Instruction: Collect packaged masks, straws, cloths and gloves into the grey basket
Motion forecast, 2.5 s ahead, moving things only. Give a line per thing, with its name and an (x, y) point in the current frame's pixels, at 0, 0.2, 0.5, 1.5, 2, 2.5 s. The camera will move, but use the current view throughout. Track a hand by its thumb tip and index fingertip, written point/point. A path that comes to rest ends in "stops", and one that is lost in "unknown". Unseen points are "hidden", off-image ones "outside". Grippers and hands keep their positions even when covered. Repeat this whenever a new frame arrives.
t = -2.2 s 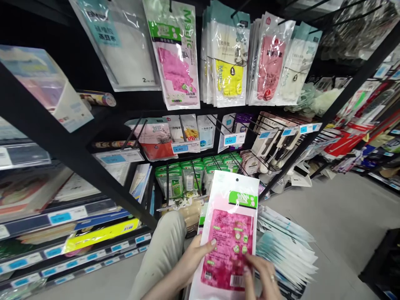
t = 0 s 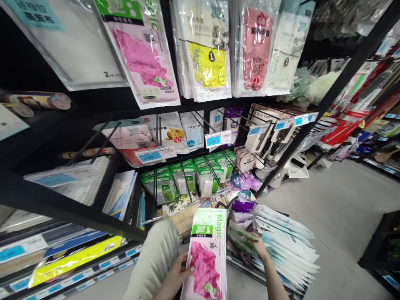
left hand: (195, 266)/(194, 255) (194, 266)/(193, 255) (193, 267)/(192, 255) (194, 269)/(194, 258) (195, 267)/(195, 260) (199, 268)/(192, 267)

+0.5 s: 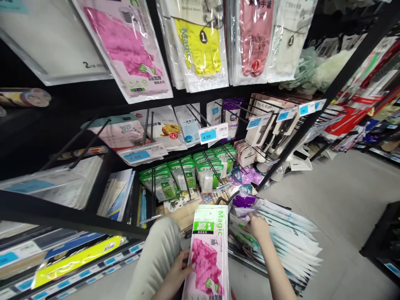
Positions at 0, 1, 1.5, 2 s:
left hand: (194, 265)/(193, 253) (194, 268)/(195, 257) (195, 266)/(195, 259) (200, 267)/(193, 266)

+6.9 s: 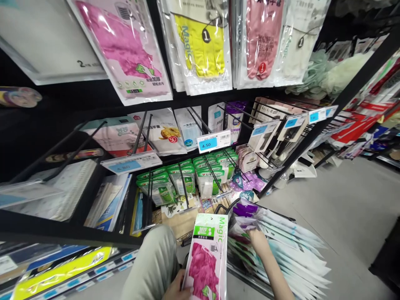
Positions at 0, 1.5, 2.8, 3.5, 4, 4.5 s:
stack of pink glove packets: (206, 262) (225, 277) outside (247, 260) (244, 264) (243, 258)
left hand: (196, 289)/(194, 279) outside/(199, 264) outside/(204, 289) (147, 293)/(144, 268) stops
right hand: (252, 236)/(248, 238) outside/(239, 282) outside/(227, 262) (252, 271)/(250, 265) (253, 280)/(248, 269) unknown

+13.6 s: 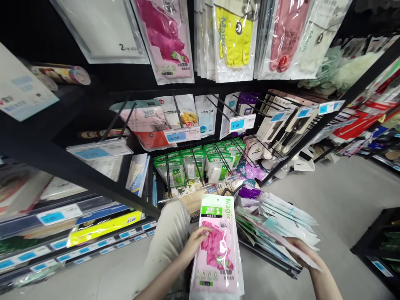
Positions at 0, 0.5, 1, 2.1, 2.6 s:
stack of light pink glove packets: (216, 247) (217, 236) (217, 232) (219, 236) (217, 243)
pink rubber glove packet: (216, 246) (217, 235) (218, 231) (219, 235) (218, 241)
left hand: (207, 235)/(213, 233) (207, 234)/(213, 231) (209, 230)/(213, 229) (212, 232)/(212, 221) (210, 234)/(209, 217)

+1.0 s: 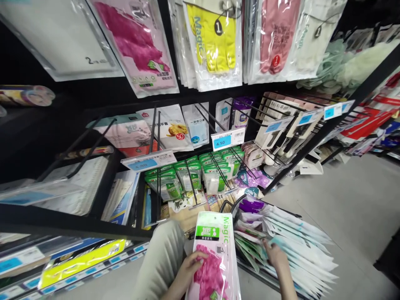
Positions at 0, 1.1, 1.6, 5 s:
stack of light pink glove packets: (212, 262) (213, 270) (211, 278) (213, 284)
pink rubber glove packet: (213, 262) (214, 269) (213, 276) (292, 257)
left hand: (203, 261)/(208, 259) (204, 265)/(207, 248) (204, 267)/(203, 242) (202, 267)/(206, 265)
right hand: (263, 235)/(265, 239) (250, 236)/(251, 234) (228, 289)/(233, 288) (294, 256)/(287, 256)

